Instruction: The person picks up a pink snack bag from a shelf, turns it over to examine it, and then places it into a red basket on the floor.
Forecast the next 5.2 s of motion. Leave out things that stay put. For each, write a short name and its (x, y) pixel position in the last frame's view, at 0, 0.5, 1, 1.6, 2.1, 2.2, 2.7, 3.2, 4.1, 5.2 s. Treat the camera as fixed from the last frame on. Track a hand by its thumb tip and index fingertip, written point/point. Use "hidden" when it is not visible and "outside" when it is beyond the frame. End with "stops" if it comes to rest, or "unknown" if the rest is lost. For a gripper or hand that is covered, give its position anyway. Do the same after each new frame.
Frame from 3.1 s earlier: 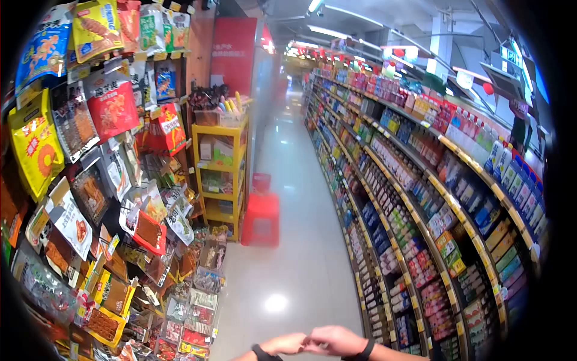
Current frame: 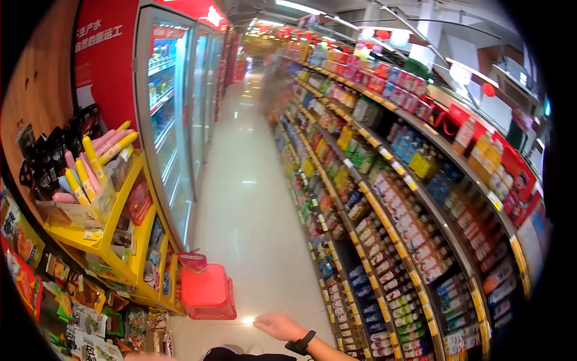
pink snack bag: (193, 262) (193, 262) (197, 257) (214, 290) (250, 352) outside outside outside hidden hidden
left hand: outside (186, 290)/(186, 288) (182, 260)/(180, 250) (207, 279)/(208, 278) (235, 341)/(238, 340) (241, 357)/(244, 356) outside outside unknown
right hand: (257, 323)/(255, 320) (244, 315)/(245, 317) (208, 266)/(216, 255) (230, 295)/(233, 291) outside outside outside outside unknown

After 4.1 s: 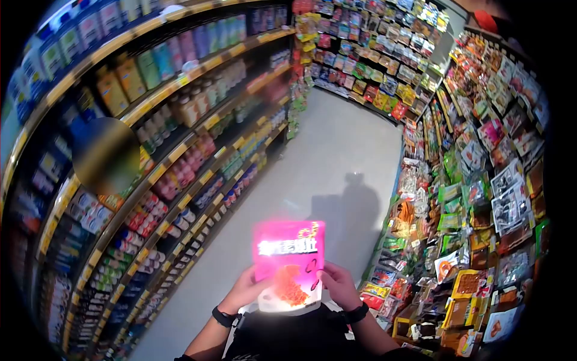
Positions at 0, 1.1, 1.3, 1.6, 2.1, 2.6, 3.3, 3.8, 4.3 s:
pink snack bag: (288, 264) (351, 131) (345, 117) (343, 106) (359, 104) (386, 108) (400, 114) (396, 103) (391, 98)
left hand: (274, 277)/(275, 266) (341, 141)/(341, 137) (338, 126)/(337, 124) (335, 114)/(334, 113) (352, 111)/(351, 110) (378, 113)/(376, 113) (392, 119)/(391, 118) (389, 106)/(388, 107) (384, 102)/(384, 102)
right hand: (319, 271)/(312, 262) (431, 92)/(419, 82) (403, 62)/(394, 55) (386, 48)/(381, 44) (403, 51)/(398, 47) (435, 68)/(431, 63) (450, 77)/(447, 74) (437, 61)/(434, 60) (430, 65)/(433, 67)

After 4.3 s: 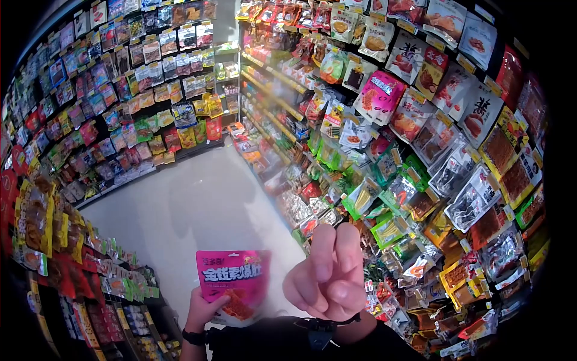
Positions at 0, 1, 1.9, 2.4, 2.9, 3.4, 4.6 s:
pink snack bag: (234, 285) (232, 293) (227, 292) (220, 291) (214, 288) (204, 277) (232, 204)
left hand: (228, 295)/(224, 285) (228, 302)/(224, 292) (224, 303)/(219, 293) (216, 301)/(212, 292) (210, 298)/(207, 289) (199, 285)/(197, 277) (227, 213)/(225, 207)
right hand: (337, 288)/(347, 262) (316, 298)/(340, 270) outside outside outside outside (283, 185)/(283, 173)

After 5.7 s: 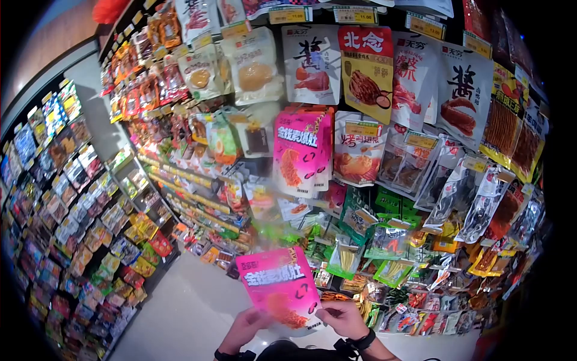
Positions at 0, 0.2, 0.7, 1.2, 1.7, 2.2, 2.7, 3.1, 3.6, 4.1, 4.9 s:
pink snack bag: (279, 287) (273, 264) (268, 238) (293, 261) (339, 358) outside outside hidden hidden hidden hidden
left hand: (268, 316)/(270, 310) (263, 293)/(267, 289) (258, 260)/(258, 261) (272, 278)/(275, 274) (295, 347)/(306, 343) outside outside outside unknown
right hand: (319, 311)/(315, 307) (308, 286)/(304, 281) (288, 261)/(289, 255) (303, 291)/(307, 286) outside unknown

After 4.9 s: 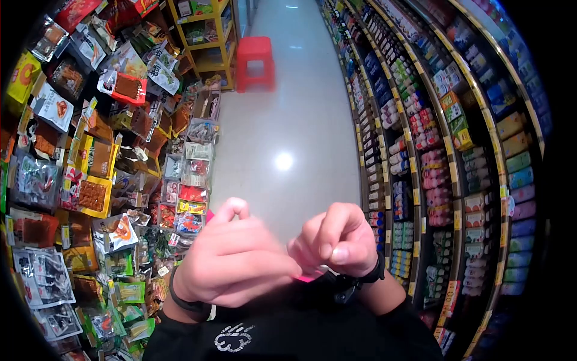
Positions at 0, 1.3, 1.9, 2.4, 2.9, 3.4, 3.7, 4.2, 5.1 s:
pink snack bag: (302, 274) (305, 72) (323, 48) (303, 21) (288, 18) (288, 11) (293, 5) (277, 10) (252, 26)
left hand: (292, 281)/(292, 264) (298, 37)/(301, 36) (319, 19)/(319, 19) outside/(298, 0) outside (276, 5)/(275, 5) outside (266, 2)/(267, 2) (244, 20)/(246, 20)
right hand: (334, 252)/(329, 250) (310, 38)/(308, 34) (324, 21)/(323, 18) (305, 1)/(302, 0) (282, 12)/(279, 10) outside outside outside (261, 18)/(259, 19)

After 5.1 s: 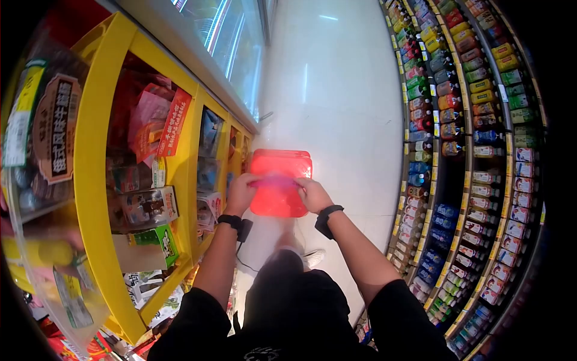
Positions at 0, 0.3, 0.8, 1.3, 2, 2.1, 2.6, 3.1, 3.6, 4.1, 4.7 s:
pink snack bag: (275, 183) (268, 171) (267, 171) (269, 168) (269, 168) (269, 168) (269, 168) hidden hidden hidden hidden
left hand: (257, 182)/(260, 175) (251, 172)/(256, 164) (251, 174)/(252, 165) (259, 190)/(251, 179) (292, 255)/(288, 254) (302, 260)/(297, 259) (326, 280)/(323, 275) (365, 285)/(361, 280) (387, 295)/(386, 291) outside outside
right hand: (299, 186)/(295, 178) (293, 174)/(288, 165) (288, 169)/(287, 157) (348, 243)/(349, 241) (365, 310)/(361, 308) (361, 318)/(357, 315) (341, 345)/(341, 341) (323, 354)/(323, 351) outside (266, 352)/(266, 349) outside

